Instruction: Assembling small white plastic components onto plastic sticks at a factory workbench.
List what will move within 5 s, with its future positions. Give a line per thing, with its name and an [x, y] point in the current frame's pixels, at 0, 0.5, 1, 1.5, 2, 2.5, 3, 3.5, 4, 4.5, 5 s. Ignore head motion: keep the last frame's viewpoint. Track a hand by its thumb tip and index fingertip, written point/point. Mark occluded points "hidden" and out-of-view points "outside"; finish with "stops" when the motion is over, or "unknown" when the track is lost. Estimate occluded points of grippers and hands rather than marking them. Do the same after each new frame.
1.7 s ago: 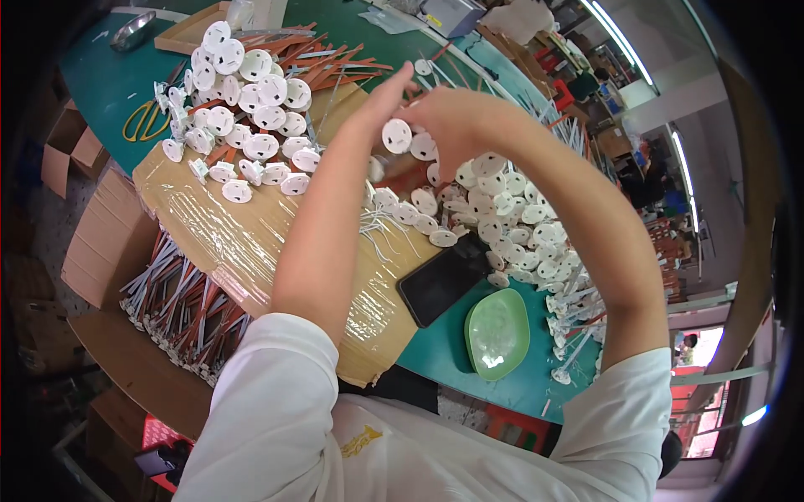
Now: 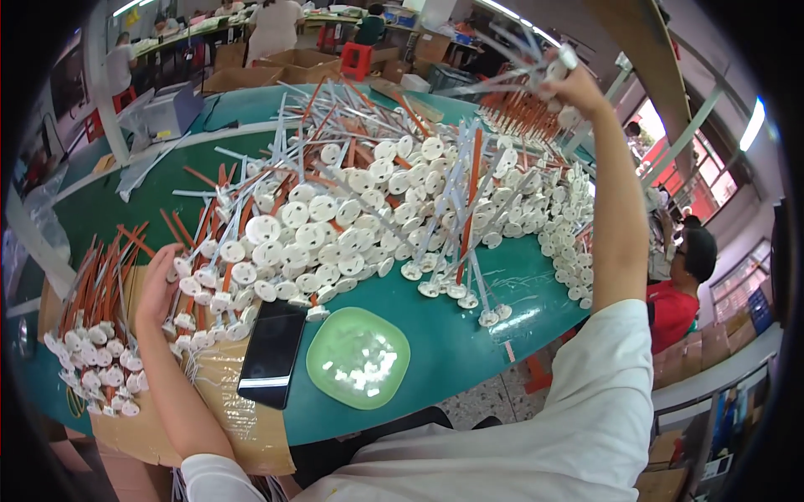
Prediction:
bunch of sticks with white discs: [538, 73] [504, 148] hidden hidden hidden hidden hidden hidden hidden hidden hidden
bunch of sticks with white discs: hidden hidden hidden [208, 259] [208, 259] [201, 262] [192, 270] [199, 272] [191, 261] [173, 278] [149, 291]
left hand: [170, 251]/[181, 246] [166, 249]/[177, 244] [178, 250]/[184, 248] [179, 240]/[187, 236] [187, 257]/[181, 229] [144, 242]/[150, 247] [156, 238]/[161, 245] [158, 236]/[161, 245] [167, 236]/[169, 245] [162, 234]/[167, 241] [127, 229]/[160, 231]
right hand: [541, 86]/[544, 60] [498, 156]/[477, 136] [500, 117]/[481, 117] [301, 28]/[284, 27] [196, 221]/[162, 235] [222, 251]/[196, 270] [206, 265]/[181, 276] [231, 289]/[204, 280] [227, 272]/[189, 258] [203, 283]/[169, 290] [170, 283]/[143, 285]

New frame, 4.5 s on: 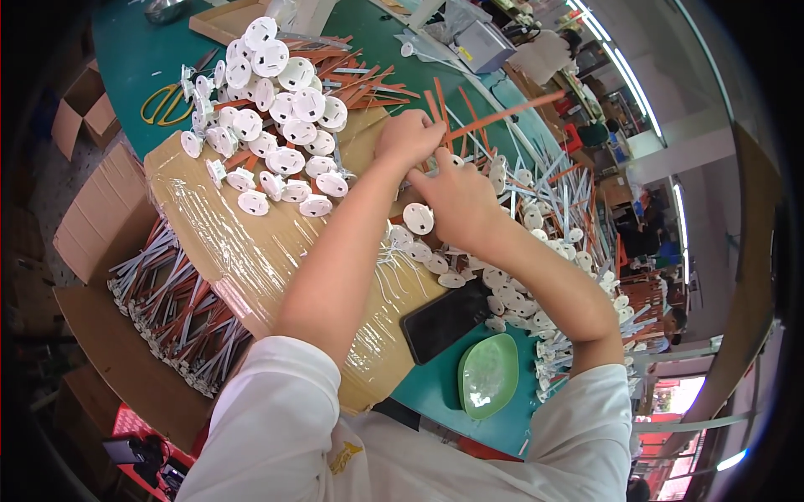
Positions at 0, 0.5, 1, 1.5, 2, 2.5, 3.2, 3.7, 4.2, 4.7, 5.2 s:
bunch of sticks with white discs: [440, 178] [477, 186] [529, 140] [597, 146] [663, 137] [721, 210] [639, 333] [646, 345] hidden hidden hidden
grey stick with white disc: hidden hidden hidden hidden hidden hidden [502, 428] [502, 428] [502, 428] [498, 423] [671, 428]
grey stick with white disc: hidden hidden hidden hidden hidden [476, 117] [431, 99] [425, 93] [422, 92] [427, 75] [422, 67]
left hand: [443, 129]/[429, 134] [427, 87]/[434, 122] [464, 118]/[465, 138] [475, 181]/[458, 107] [459, 189]/[449, 154] [452, 178]/[443, 150] [437, 154]/[432, 150] [432, 148]/[428, 145] [431, 147]/[428, 147] [433, 137]/[428, 135] [428, 138]/[424, 139]
right hand: [449, 209]/[415, 174] [480, 199]/[465, 169] [522, 165]/[522, 133] [607, 135]/[622, 111] [694, 157]/[713, 150] [729, 235]/[742, 237] [634, 334]/[641, 329] [607, 344]/[613, 330] [648, 357]/[654, 349] [516, 397]/[525, 383] [634, 448]/[638, 427]

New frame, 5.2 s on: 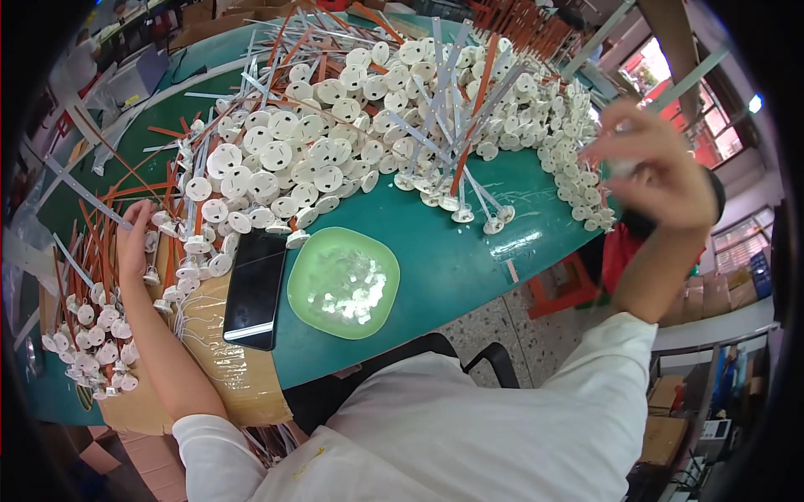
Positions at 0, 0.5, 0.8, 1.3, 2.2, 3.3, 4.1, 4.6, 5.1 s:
grey stick with white disc: [653, 110] [611, 43] hidden hidden hidden hidden hidden hidden hidden
grey stick with white disc: [90, 198] [106, 201] [108, 192] [121, 173] [120, 197] hidden hidden hidden hidden
small bunch of sticks with white discs: hidden hidden hidden hidden [169, 212] [171, 224] [121, 178] hidden outside
left hand: [145, 204]/[151, 202] [144, 203]/[154, 206] [148, 196]/[162, 199] [144, 194]/[162, 201] [140, 193]/[151, 199] [138, 185]/[152, 185] [120, 188]/[147, 187] [142, 189]/[156, 195] [138, 205]/[146, 206]
right hand: [621, 186]/[593, 154] [581, 50]/[587, 50] [553, 51]/[556, 50] [239, 76]/[235, 66] [177, 182]/[189, 154] [195, 218]/[173, 245] [142, 175]/[120, 179] unknown

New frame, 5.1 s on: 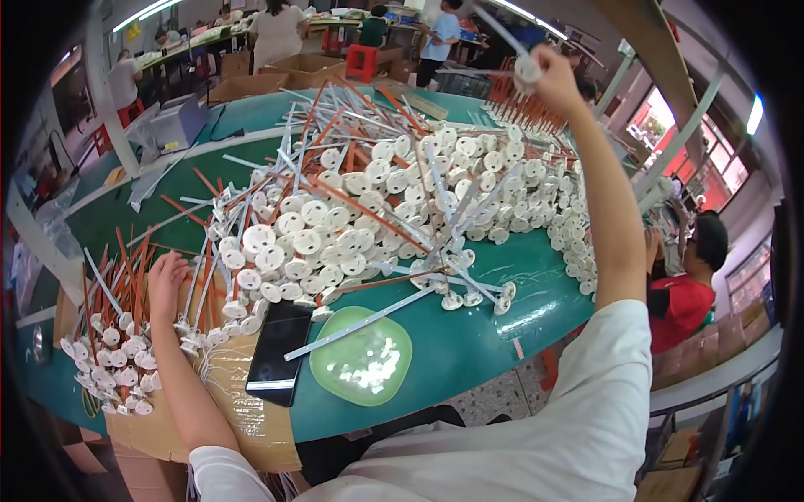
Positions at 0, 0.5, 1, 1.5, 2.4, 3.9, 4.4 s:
small bunch of sticks with white discs: [521, 63] [526, 121] hidden hidden hidden hidden hidden
bunch of orange and grey sticks with white discs: hidden hidden hidden hidden [201, 229] [192, 246] [243, 194]
right hand: [518, 72]/[528, 69] [524, 129]/[516, 126] [538, 128]/[524, 118] [287, 435]/[259, 431] [200, 177]/[206, 171] [196, 231]/[179, 237] [264, 199]/[253, 188]

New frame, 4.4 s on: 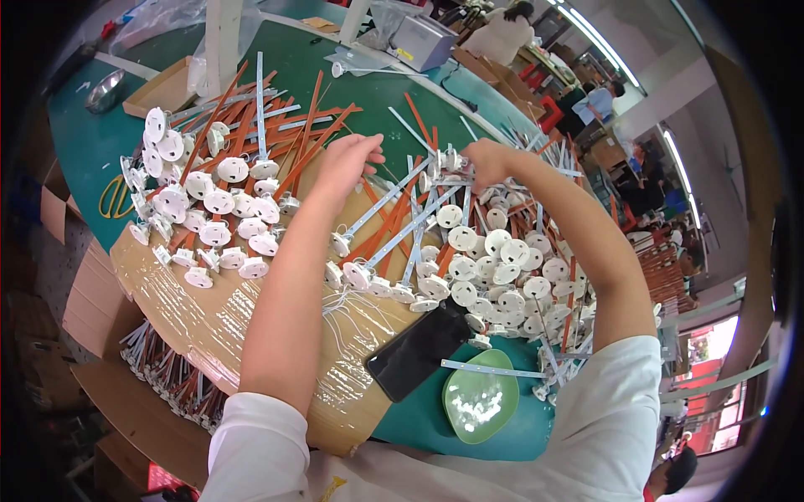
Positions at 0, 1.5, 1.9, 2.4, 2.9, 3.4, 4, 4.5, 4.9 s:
bunch of orange and grey sticks with white discs: [455, 163] [615, 84] [725, 241] [689, 262] [694, 254] [702, 255] [679, 254] [636, 281] [632, 281]
left hand: [379, 137]/[378, 152] [378, 143]/[377, 154] [355, 143]/[355, 152] [342, 150]/[342, 155] stops
right hand: [477, 190]/[471, 169] [688, 24]/[686, 44] [762, 213]/[756, 224] [697, 245]/[691, 257] [701, 240]/[694, 238] [715, 238]/[707, 234] [665, 247]/[667, 236] [635, 285]/[633, 280] [639, 285]/[635, 279]

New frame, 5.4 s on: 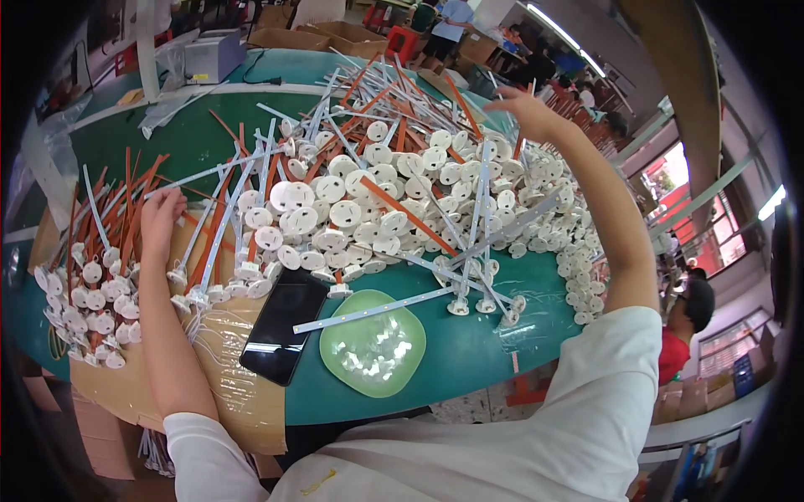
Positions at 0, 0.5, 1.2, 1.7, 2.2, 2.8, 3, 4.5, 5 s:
large bunch of sticks with white discs: [207, 257] [207, 257] [207, 257] [215, 268] [234, 242] [254, 239] [245, 237] hidden [598, 159]
left hand: [174, 191]/[178, 194] [183, 186]/[188, 190] [157, 177]/[162, 181] [154, 172]/[161, 179] [161, 174]/[168, 182] [164, 181]/[171, 189] [166, 179]/[171, 187] [211, 190]/[217, 182] [196, 197]/[201, 194]
right hand: [524, 123]/[490, 108] [487, 139]/[495, 145] [235, 202]/[195, 191] [234, 249]/[215, 249] [258, 224]/[235, 240] [274, 225]/[255, 236] [269, 225]/[251, 234] unknown

